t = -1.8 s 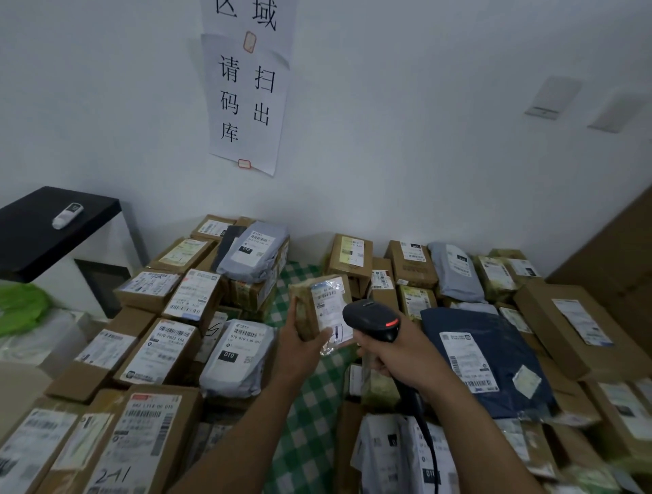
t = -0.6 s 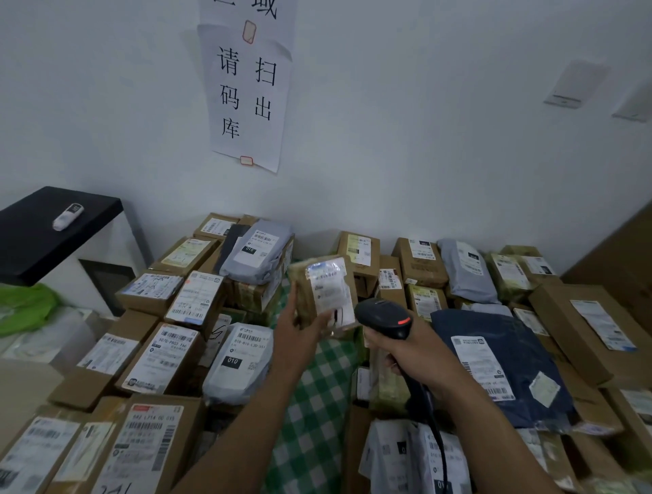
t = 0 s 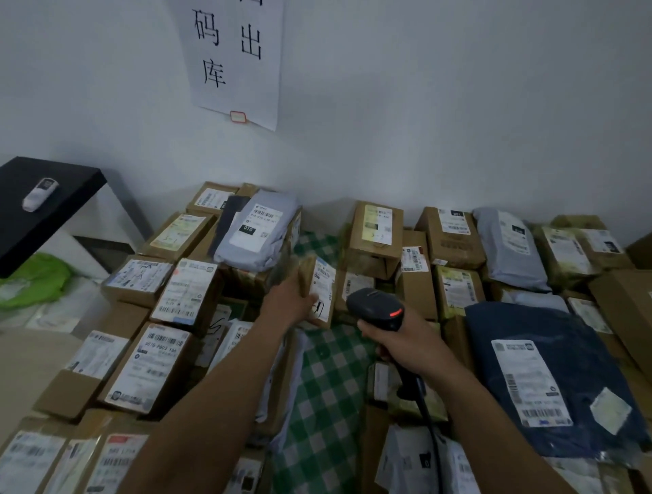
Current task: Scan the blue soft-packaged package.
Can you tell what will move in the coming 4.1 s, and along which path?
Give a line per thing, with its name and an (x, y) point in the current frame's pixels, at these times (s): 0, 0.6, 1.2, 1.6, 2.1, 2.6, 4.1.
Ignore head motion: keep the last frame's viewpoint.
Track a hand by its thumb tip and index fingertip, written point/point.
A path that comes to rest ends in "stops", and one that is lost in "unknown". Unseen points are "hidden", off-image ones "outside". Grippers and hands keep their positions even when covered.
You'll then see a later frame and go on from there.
black handheld barcode scanner: (379, 312) (382, 310) (414, 312) (432, 306) (433, 314) (433, 313) (440, 405)
small brown box with white label: (319, 290) (311, 292) (300, 301) stops
brown box with yellow-and-white label: (376, 232) (376, 232) (376, 232) (379, 229) (383, 249) (384, 250) (355, 329)
left hand: (318, 294)/(306, 281) (334, 322)/(323, 291) (334, 297)/(328, 297) (370, 238)/(358, 239) (364, 280)/(355, 256) (382, 266)/(362, 252) (367, 347)/(312, 294)
right hand: (358, 320)/(365, 298) (364, 318)/(371, 299) (394, 317)/(398, 301) (413, 307)/(417, 297) (413, 315)/(417, 302) (414, 315)/(418, 304) (408, 414)/(422, 378)

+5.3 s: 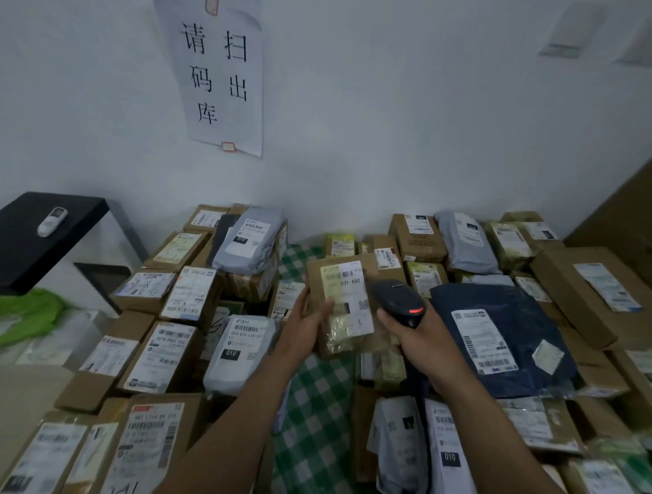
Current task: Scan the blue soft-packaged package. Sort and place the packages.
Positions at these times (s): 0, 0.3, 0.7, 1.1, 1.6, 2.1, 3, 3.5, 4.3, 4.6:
black handheld barcode scanner: (400, 306) (376, 317) (366, 283) (367, 265) (365, 271) (381, 271) (389, 272) (390, 278) (388, 297) (400, 303)
brown box with yellow-and-white label: (346, 303) (337, 322) (322, 280) (305, 225) (305, 242) (304, 251) stops
small yellow-taped box: (341, 247) (341, 247) (341, 247) (341, 247) (341, 247) (341, 247) (348, 233) (346, 279) (344, 287) (350, 297)
left hand: (335, 300)/(319, 285) (331, 324)/(313, 304) (350, 303)/(288, 264) (331, 245)/(287, 213) (325, 259)/(310, 243) (339, 260)/(341, 255) (360, 262)/(332, 239) (361, 302)/(328, 280) (353, 315)/(335, 298) (358, 327)/(321, 298)
right hand: (377, 311)/(389, 293) (355, 321)/(362, 301) (348, 288)/(356, 270) (350, 271)/(353, 260) (349, 273)/(353, 266) (367, 272)/(368, 265) (374, 273)/(376, 267) (376, 279)/(375, 276) (371, 296)/(374, 288) (382, 303)/(386, 289)

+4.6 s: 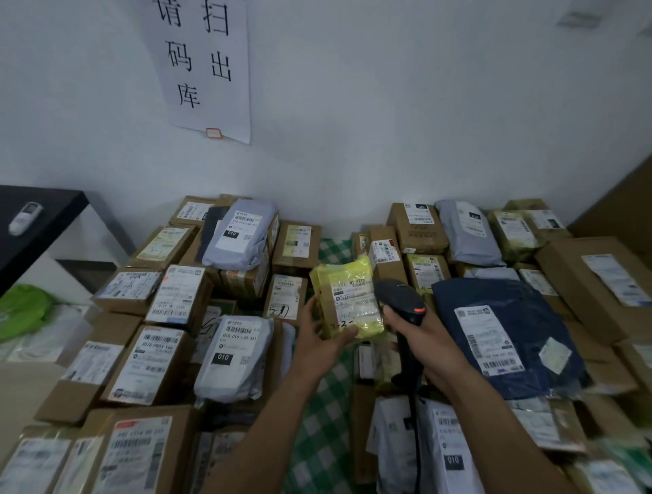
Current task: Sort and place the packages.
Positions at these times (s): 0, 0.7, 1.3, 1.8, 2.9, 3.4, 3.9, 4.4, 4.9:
black handheld barcode scanner: (402, 305) (391, 336) (401, 317) (374, 283) (372, 260) (382, 271) (383, 275) (388, 278) (384, 311)
small yellow-taped box: (348, 298) (327, 297) (340, 295) (327, 268) (294, 216) stops
brown box with marked white label: (338, 280) (338, 280) (338, 280) (338, 280) (338, 280) (338, 280) (342, 278) (342, 275) (330, 292)
left hand: (357, 329)/(318, 296) (340, 325)/(297, 290) (343, 318)/(322, 290) (356, 303)/(314, 273) (316, 245)/(312, 227) (337, 304)/(320, 296) (340, 289)/(323, 282) (335, 301)/(317, 287) (317, 290)/(304, 277)
right hand: (383, 306)/(387, 290) (369, 345)/(370, 329) (376, 318)/(385, 298) (354, 286)/(363, 268) (355, 262)/(358, 258) (366, 272)/(370, 264) (368, 277)/(370, 271) (369, 281)/(375, 266) (363, 318)/(368, 296)

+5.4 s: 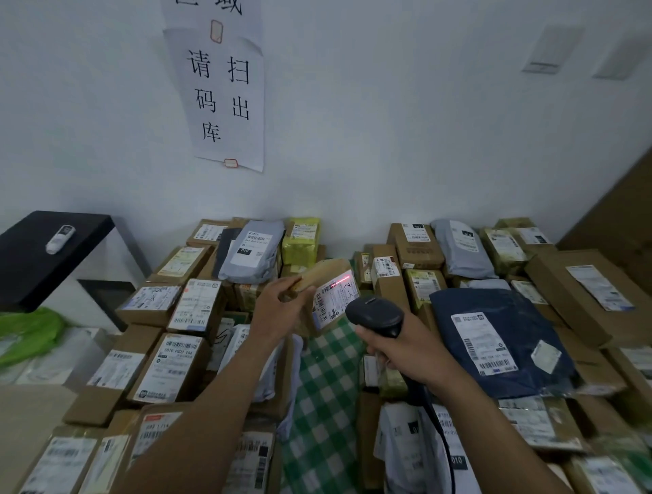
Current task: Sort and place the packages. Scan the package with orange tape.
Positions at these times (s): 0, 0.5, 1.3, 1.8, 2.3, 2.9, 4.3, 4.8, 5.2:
black handheld barcode scanner: (378, 319) (378, 318) (362, 304) (371, 311) (420, 336) (479, 394) (450, 394) (427, 384) (428, 384)
brown box with marked white label: (326, 295) (325, 295) (302, 288) (296, 286) (293, 291) stops
long olive tape-wrapped package: (391, 379) (391, 379) (391, 379) (391, 379) (391, 379) (398, 350) (381, 349) (371, 324) (370, 322)
left hand: (312, 288)/(301, 274) (314, 289)/(300, 274) (293, 293)/(278, 296) (319, 309)/(315, 293) (352, 331)/(345, 314) (405, 371)/(395, 363) (374, 382)/(360, 347) (367, 350)/(351, 313) (365, 351)/(345, 312)
right hand: (358, 328)/(359, 306) (357, 326)/(359, 305) (345, 310)/(350, 297) (355, 316)/(359, 302) (403, 339)/(405, 327) (455, 397)/(456, 389) (426, 409)/(439, 381) (407, 402)/(418, 371) (407, 404)/(418, 372)

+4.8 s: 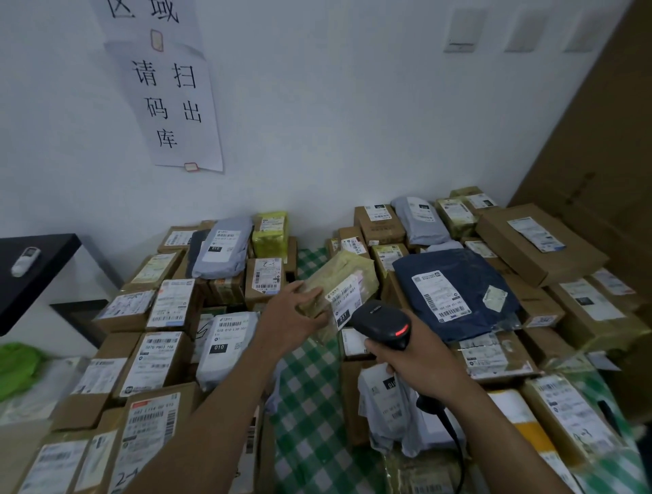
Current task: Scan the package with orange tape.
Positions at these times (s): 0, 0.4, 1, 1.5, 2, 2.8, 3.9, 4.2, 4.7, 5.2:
black handheld barcode scanner: (383, 326) (384, 326) (384, 331) (373, 373) (383, 400) (374, 411) (325, 443) (339, 439) (421, 391) (464, 379)
long olive tape-wrapped package: (338, 293) (338, 291) (328, 304) (326, 420) (327, 458) (360, 493) outside outside outside outside
pale gray soft mailer with 010 label: (433, 423) (433, 423) (433, 423) (433, 423) (433, 423) (433, 423) (433, 423) (433, 423) (434, 412) (435, 401)
left hand: (332, 311)/(316, 283) (331, 311)/(310, 282) (323, 326)/(302, 303) (332, 444)/(305, 429) (344, 491)/(307, 465) outside/(316, 481) outside outside (407, 446)/(382, 421) (413, 416)/(416, 422)
right hand: (367, 343)/(374, 317) (367, 345)/(375, 318) (369, 350)/(375, 325) (360, 393)/(359, 376) (374, 424)/(366, 394) (365, 436)/(358, 409) (317, 479)/(309, 441) (331, 473)/(321, 440) (407, 408)/(401, 391) (447, 390)/(446, 376)

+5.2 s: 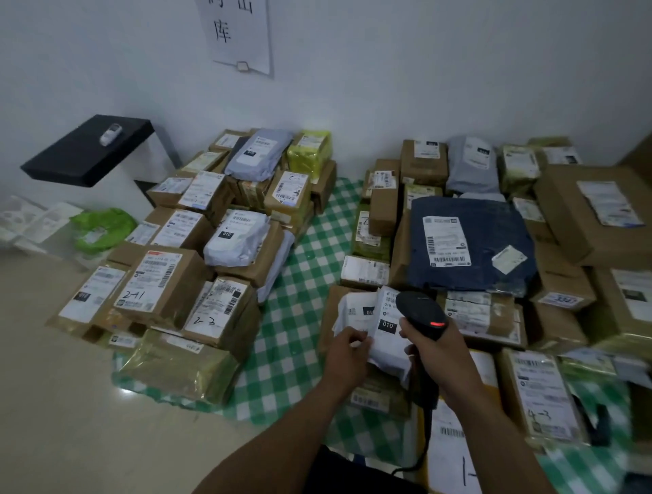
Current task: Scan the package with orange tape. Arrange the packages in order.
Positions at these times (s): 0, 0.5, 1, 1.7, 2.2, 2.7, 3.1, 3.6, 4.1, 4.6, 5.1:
black handheld barcode scanner: (423, 317) (378, 292) (363, 280) (329, 280) (321, 283) (314, 288) (273, 307) (266, 315) (293, 307) (398, 307) (400, 305)
pale gray soft mailer with 010 label: (392, 331) (326, 292) (309, 289) (284, 273) (275, 278) (268, 287) (181, 351) (158, 363) (147, 361) (159, 358) (159, 358)
small crumpled pale gray mailer: (356, 316) (356, 316) (356, 316) (356, 316) (356, 316) (356, 316) (356, 316) (356, 316) (356, 316) (357, 325) (339, 306)
left hand: (370, 338)/(369, 343) (302, 326)/(306, 333) (290, 306)/(272, 276) (279, 287)/(262, 265) (273, 293)/(252, 273) (262, 301)/(241, 282) (164, 371)/(141, 372) (136, 384)/(124, 389) (201, 337)/(170, 326) (358, 336)/(342, 322) (324, 323)/(325, 328)
right hand: (401, 321)/(408, 310) (350, 297)/(363, 276) (339, 299)/(342, 277) (305, 291)/(309, 279) (298, 297)/(302, 288) (292, 301)/(295, 288) (254, 324)/(255, 315) (246, 333)/(250, 322) (271, 322)/(276, 311) (375, 312)/(378, 307) (375, 309)/(389, 293)

